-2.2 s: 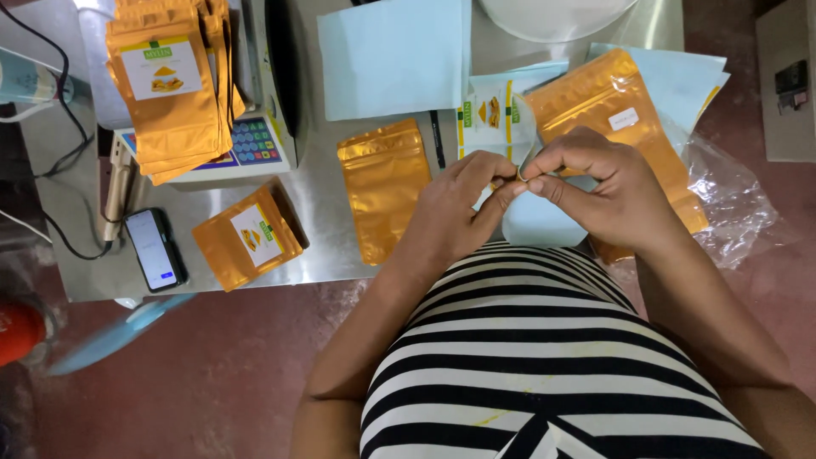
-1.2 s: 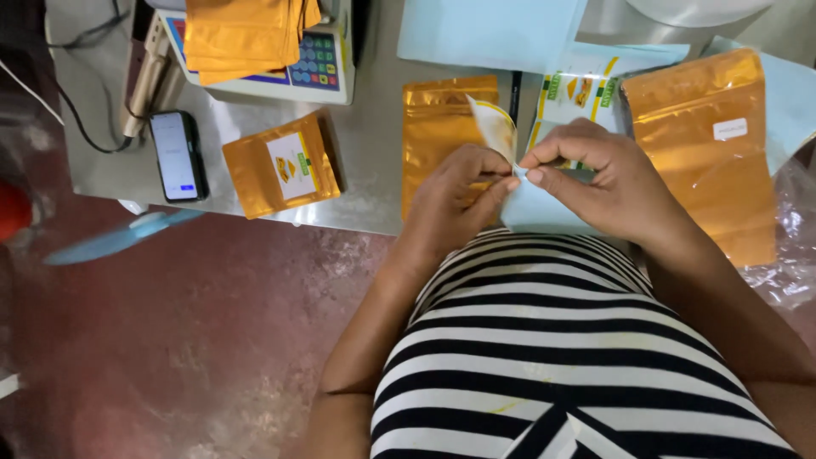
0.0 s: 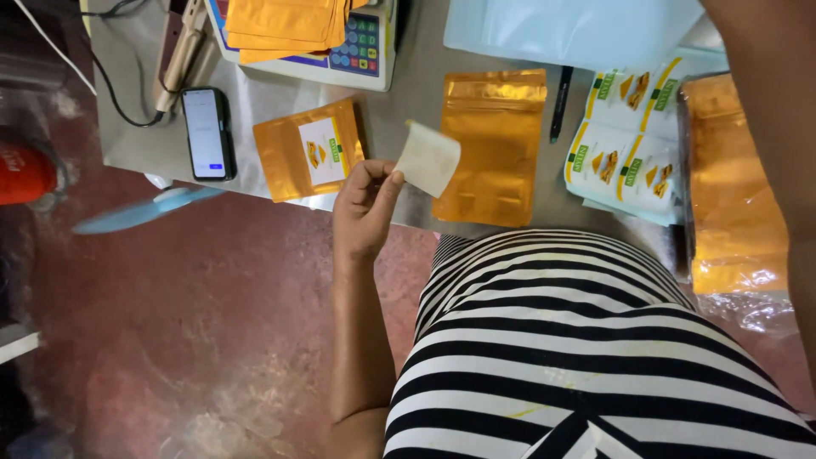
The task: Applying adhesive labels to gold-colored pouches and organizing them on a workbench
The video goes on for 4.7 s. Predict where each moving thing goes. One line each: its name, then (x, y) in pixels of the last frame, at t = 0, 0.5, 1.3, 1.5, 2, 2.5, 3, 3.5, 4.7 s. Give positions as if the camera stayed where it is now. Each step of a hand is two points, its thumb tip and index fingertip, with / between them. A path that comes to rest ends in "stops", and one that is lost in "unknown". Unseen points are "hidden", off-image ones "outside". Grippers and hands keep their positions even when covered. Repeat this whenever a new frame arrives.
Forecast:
white printed adhesive label: (428, 158) (432, 151) (539, 120) (605, 58) (515, 86) (506, 127) (490, 154) (489, 140) (487, 138)
light blue backing sheet: (580, 90) (554, 44) stops
left hand: (398, 173)/(396, 173) (412, 168)/(410, 167) (522, 177)/(527, 169) (541, 182)/(534, 141) (498, 179)/(460, 127) (460, 151)/(448, 133) (452, 147)/(450, 152) (452, 134)/(447, 145) (454, 133)/(447, 143)

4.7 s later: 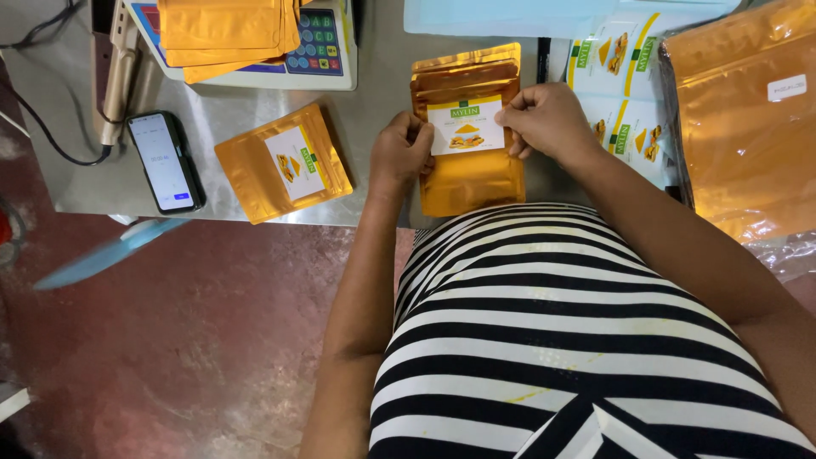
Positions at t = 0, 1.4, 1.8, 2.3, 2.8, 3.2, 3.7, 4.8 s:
left hand: (429, 125)/(423, 137) (433, 127)/(424, 134) (447, 127)/(424, 136) (437, 134)/(425, 129) (435, 158)/(453, 114) (423, 170)/(435, 119) (447, 158)/(455, 126) (465, 135)/(460, 118)
right hand: (496, 117)/(505, 125) (501, 120)/(504, 124) (469, 159)/(451, 130) (488, 179)/(476, 134) (491, 180)/(475, 132) (487, 179)/(471, 128) (486, 179)/(470, 131) (497, 171)/(478, 165)

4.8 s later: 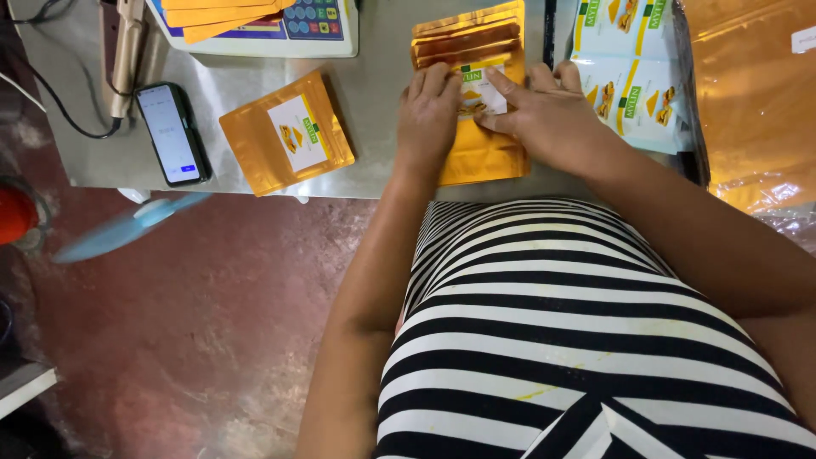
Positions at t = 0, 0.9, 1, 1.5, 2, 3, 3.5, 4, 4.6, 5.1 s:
white printed adhesive label: (477, 92) (481, 84) (480, 86) (497, 82) (474, 80) (470, 82) (472, 79) (463, 87) (346, 90) outside
gold zip pouch: (473, 97) (479, 88) (478, 88) (488, 81) (482, 80) (474, 80) (477, 73) (464, 88) (352, 84) outside
small labeled gold pouch: (287, 133) (287, 133) (287, 133) (287, 133) (287, 133) (287, 133) (287, 133) (287, 133) (287, 133) (331, 118)
left hand: (462, 96)/(457, 78) (485, 105)/(455, 80) (478, 108)/(455, 78) (471, 105)/(492, 64) (492, 131)/(502, 121) (438, 83)/(399, 74) (432, 117)/(404, 108) (446, 103)/(424, 103) (295, 103)/(296, 86) (336, 93)/(333, 81)
right hand: (494, 131)/(475, 127) (507, 139)/(491, 121) (509, 138)/(491, 118) (507, 141)/(493, 134) (517, 165)/(507, 137) (518, 160)/(496, 122) (511, 160)/(504, 121) (515, 154)/(503, 114) (538, 142)/(527, 107) (664, 131)/(659, 119)

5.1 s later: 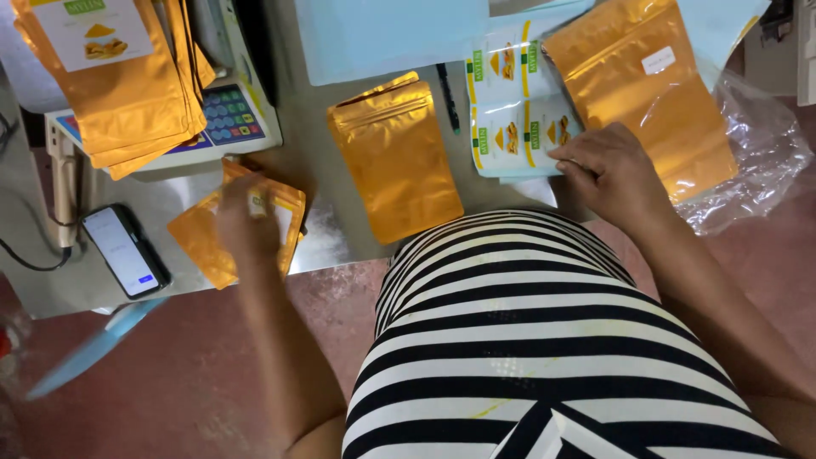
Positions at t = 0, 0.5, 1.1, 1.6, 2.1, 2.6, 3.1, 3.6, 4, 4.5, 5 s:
white printed adhesive label: (501, 136) (504, 138) (496, 130) (496, 132) (495, 131) (493, 131) (493, 130) (496, 129) (495, 128) (496, 144) (538, 67)
left hand: (267, 187)/(262, 178) (478, 170)/(477, 171) (484, 166)/(480, 165) (483, 171)/(480, 170) (484, 171)/(481, 170) (483, 172)/(481, 172) (483, 174)/(483, 172) (482, 175)/(482, 171) (484, 175)/(483, 171) (485, 173)/(479, 178) (484, 175)/(478, 178)
right hand: (560, 163)/(552, 154) (522, 164)/(517, 164) (497, 157)/(498, 159) (499, 157)/(508, 163) (497, 160)/(508, 165) (495, 160)/(507, 165) (492, 164)/(503, 167) (490, 157)/(507, 163) (490, 162)/(505, 164) (507, 135)/(508, 135) (578, 24)/(575, 31)

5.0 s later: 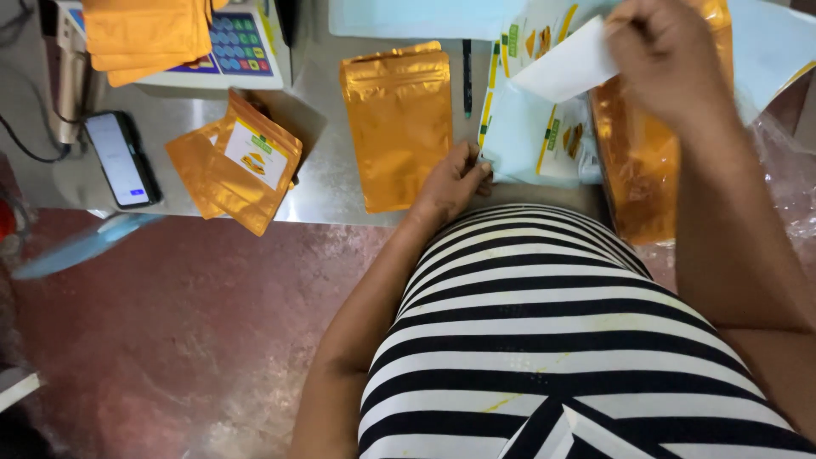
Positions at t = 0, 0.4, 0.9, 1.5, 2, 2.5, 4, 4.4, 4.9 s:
white printed adhesive label: (566, 64) (625, 69) (441, 151) (302, 148) (344, 101) (314, 102) (325, 90) (334, 86) (323, 83)
left hand: (486, 166)/(480, 168) (475, 176)/(479, 169) (444, 205)/(424, 179) (303, 151)/(302, 146) (338, 113)/(341, 114) (319, 111)/(322, 105) (344, 118)/(334, 100) (342, 104)/(339, 96) (331, 101)/(326, 98)
right hand: (619, 26)/(613, 33) (663, 49)/(658, 53) (432, 186)/(423, 173) (421, 155)/(411, 129) (422, 125)/(412, 93) (395, 141)/(376, 118) (419, 142)/(418, 91) (431, 137)/(423, 87) (409, 189)/(406, 111)

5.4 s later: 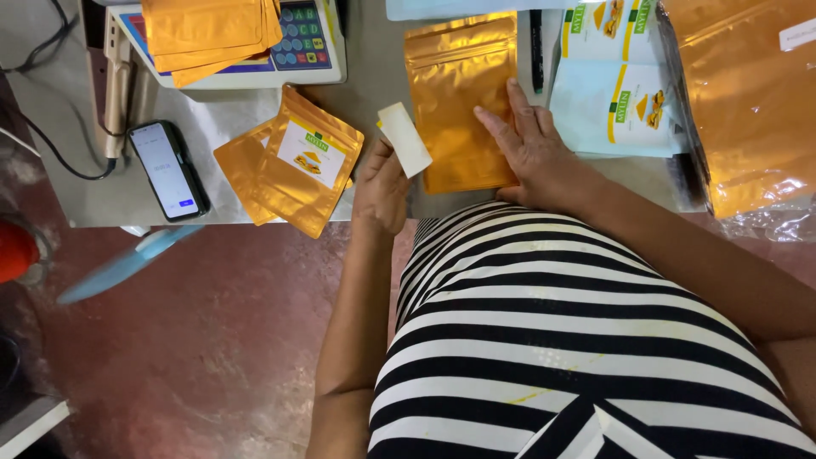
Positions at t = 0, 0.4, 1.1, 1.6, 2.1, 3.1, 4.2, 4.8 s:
white printed adhesive label: (404, 139) (408, 142) (391, 157) (448, 126) (462, 126) (468, 112) (467, 99) (465, 93)
left hand: (407, 149)/(404, 138) (408, 147)/(404, 148) (372, 162)/(373, 161) (419, 139)/(416, 138) (421, 123)/(426, 134) (421, 99)/(420, 105) (423, 93)/(418, 104) (423, 83)/(416, 96)
right hand: (502, 198)/(479, 110) (510, 189)/(481, 116) (477, 123)/(476, 105) (477, 147)/(500, 122) (501, 118)/(507, 119) (510, 96)/(511, 101) (505, 86)/(512, 92) (505, 79)/(512, 84)

